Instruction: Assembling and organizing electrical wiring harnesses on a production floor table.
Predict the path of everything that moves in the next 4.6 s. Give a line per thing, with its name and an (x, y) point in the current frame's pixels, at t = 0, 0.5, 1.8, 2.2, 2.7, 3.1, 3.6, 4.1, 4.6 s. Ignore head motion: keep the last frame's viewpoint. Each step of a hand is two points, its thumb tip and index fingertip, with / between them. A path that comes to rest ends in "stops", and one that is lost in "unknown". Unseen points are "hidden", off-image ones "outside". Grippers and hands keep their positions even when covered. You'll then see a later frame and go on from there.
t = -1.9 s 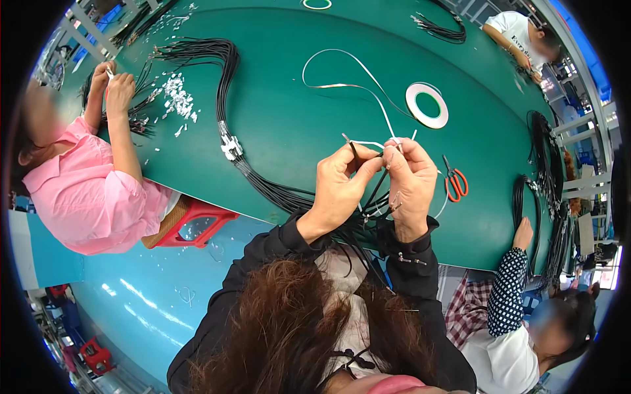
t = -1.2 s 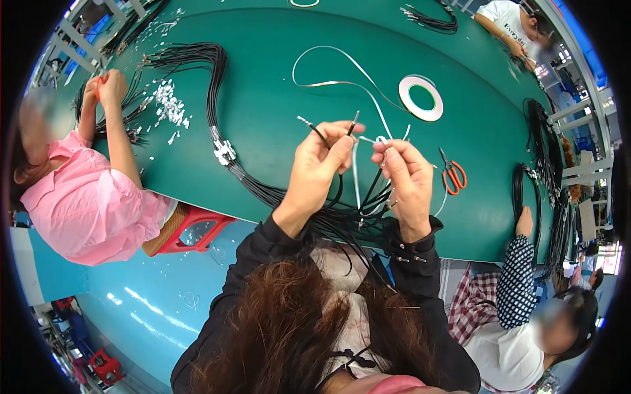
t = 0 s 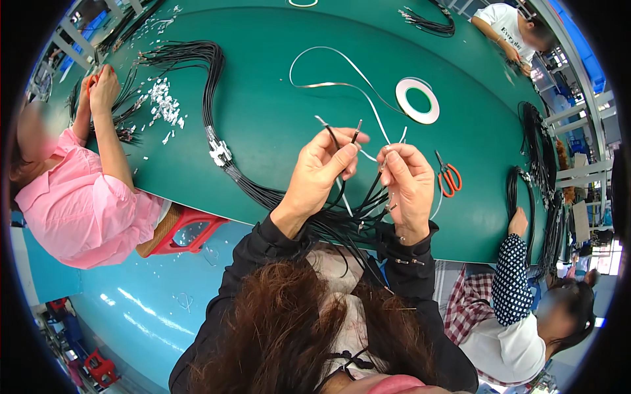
bundle of black cables: (320, 219) (318, 221) (322, 220) (320, 222) (339, 220) (346, 226) (291, 207) (338, 218) (344, 216)
narrow white tape strip: (372, 158) (371, 154) (373, 139) (370, 140) (371, 146) (370, 139) (371, 136) (359, 133) (358, 133)
right hand: (393, 156)/(387, 153) (382, 157)/(378, 152) (380, 153)/(382, 149) (380, 153)/(382, 150) (379, 148)/(378, 144) (373, 146)/(368, 144) (372, 145)/(372, 141) (366, 145)/(366, 141) (365, 144)/(365, 140)

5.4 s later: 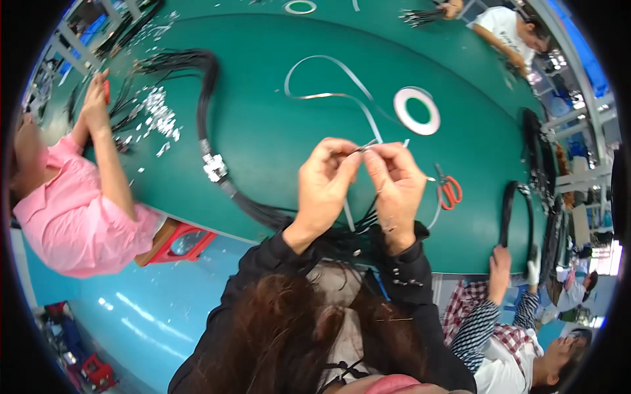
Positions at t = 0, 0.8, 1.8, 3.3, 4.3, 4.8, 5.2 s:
bundle of black cables: (286, 221) (288, 210) (279, 209) (286, 220) (285, 221) (288, 220) (289, 214)
narrow white tape strip: (367, 146) (358, 153) (352, 161) (358, 176) (353, 180) stops
left hand: (355, 159)/(353, 153) (355, 171)/(351, 158) (350, 177)/(350, 168) (351, 194)/(349, 189) (348, 196)/(348, 191) (344, 195)/(343, 191) (340, 196)/(337, 191)
right hand: (368, 155)/(366, 153) (364, 168)/(367, 160) (357, 180)/(361, 168) (362, 188)/(363, 180) (358, 192)/(359, 186) stops

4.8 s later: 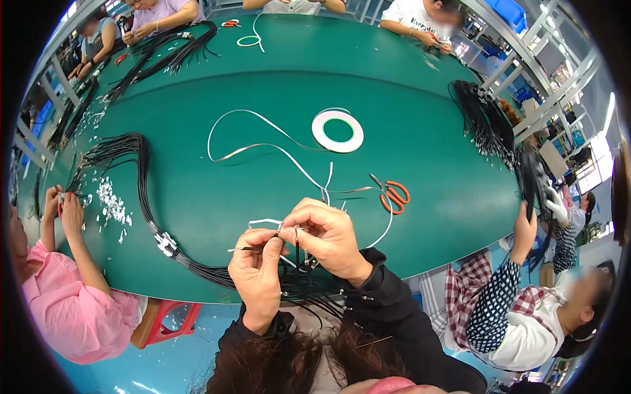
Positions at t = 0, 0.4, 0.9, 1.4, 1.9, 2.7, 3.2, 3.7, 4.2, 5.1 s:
bundle of black cables: (232, 278) (229, 272) (230, 272) (237, 281) (239, 283) (236, 283) (235, 282) (239, 284) (242, 282) (244, 283)
narrow white tape strip: (277, 224) (276, 223) (277, 224) (280, 216) (276, 218) (281, 211) (282, 216) (289, 209) (292, 207) (292, 216)
left hand: (277, 240)/(276, 237) (274, 242)/(271, 238) (274, 241)/(269, 239) (278, 230)/(277, 226) (277, 228)/(283, 223) (268, 227)/(281, 230) (270, 222)/(279, 225) (283, 224)/(283, 218) (290, 226)/(288, 219) (295, 229)/(292, 223)
right hand: (286, 234)/(286, 229) (285, 234)/(284, 229) (285, 235)/(284, 230) (290, 223)/(289, 220) (290, 221)/(287, 219) (294, 214)/(291, 211) (296, 223)/(291, 217) (302, 223)/(300, 218) (303, 220)/(302, 214) (305, 217)/(305, 214)

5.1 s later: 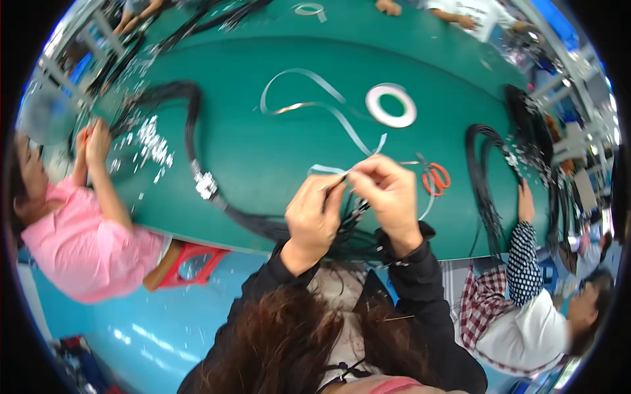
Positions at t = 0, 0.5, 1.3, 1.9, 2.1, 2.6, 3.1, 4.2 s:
bundle of black cables: (281, 231) (285, 232) (277, 229) (267, 224) (270, 224) (259, 223) (261, 224) (270, 225)
narrow white tape strip: (341, 172) (338, 173) (334, 159) (329, 164) (329, 164) (325, 157) (324, 162) (328, 166)
left hand: (342, 186)/(341, 179) (337, 181)/(343, 167) (324, 166)/(327, 158) (323, 173)/(324, 165) (324, 174)/(323, 165) (316, 168)/(313, 157) (319, 172)/(318, 164) (322, 172)/(329, 172)
right hand: (353, 176)/(353, 174) (350, 169)/(347, 169) (339, 168)/(340, 164) (336, 172)/(338, 166) (335, 173)/(336, 167) (333, 167)/(335, 161) stops

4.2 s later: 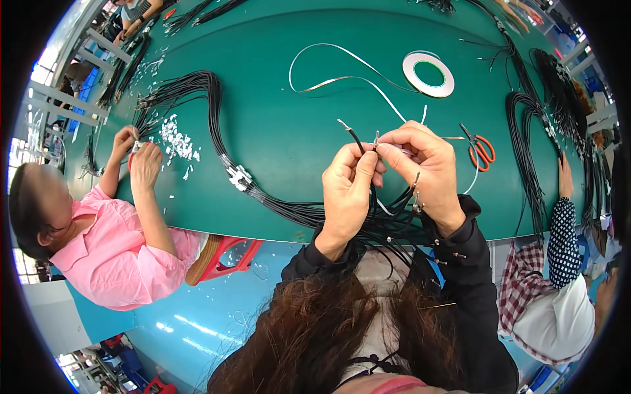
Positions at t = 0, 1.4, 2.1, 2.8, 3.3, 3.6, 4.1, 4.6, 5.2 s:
bundle of black cables: (317, 215) (322, 217) (316, 218) (323, 219) (359, 226) (366, 229) (368, 231) (362, 226) (328, 219)
narrow white tape strip: (377, 146) (385, 145) (383, 155) (393, 156) (424, 135) (427, 137) (409, 146) (411, 138) (402, 129)
left hand: (371, 153)/(378, 152) (374, 159)/(381, 158) (379, 163)/(388, 176) (394, 169)/(404, 178) (334, 141)/(351, 133) (364, 142)/(374, 135) (395, 157)/(396, 149) (371, 135)/(384, 133) (387, 144)/(388, 123)
right hand: (384, 151)/(382, 143) (395, 154)/(388, 146) (400, 157)/(396, 153) (413, 151)/(406, 152) (442, 133)/(429, 127) (438, 140)/(432, 137) (416, 153)/(410, 156) (426, 136)/(419, 131) (408, 143)/(403, 137)

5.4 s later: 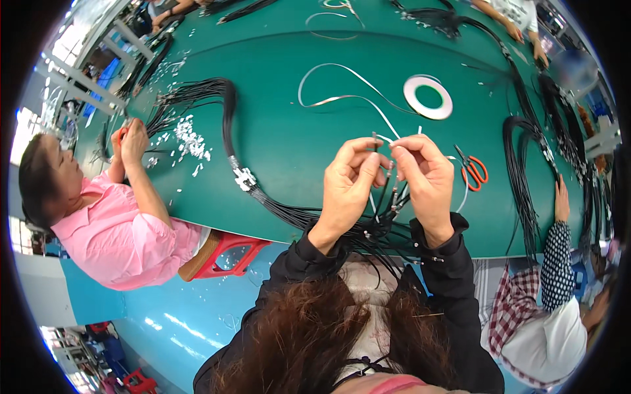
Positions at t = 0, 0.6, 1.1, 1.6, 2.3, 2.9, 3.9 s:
bundle of black cables: (315, 221) (334, 233) (338, 230) (332, 229) (336, 229) (335, 229) (349, 231)
narrow white tape strip: (386, 140) (371, 163) (355, 168) (353, 162) (356, 204) (356, 207) (386, 151)
left hand: (379, 158)/(383, 145) (356, 150)/(365, 144) (351, 148)/(368, 148) (347, 140)/(363, 138) (353, 146)/(362, 144) (355, 152)/(366, 162) (362, 168)/(361, 164)
right hand: (399, 154)/(395, 149) (382, 162)/(375, 163) (377, 163)/(369, 168) (378, 162)/(372, 167) (377, 164)/(369, 167) (378, 163)/(370, 168) (376, 172)/(373, 166)

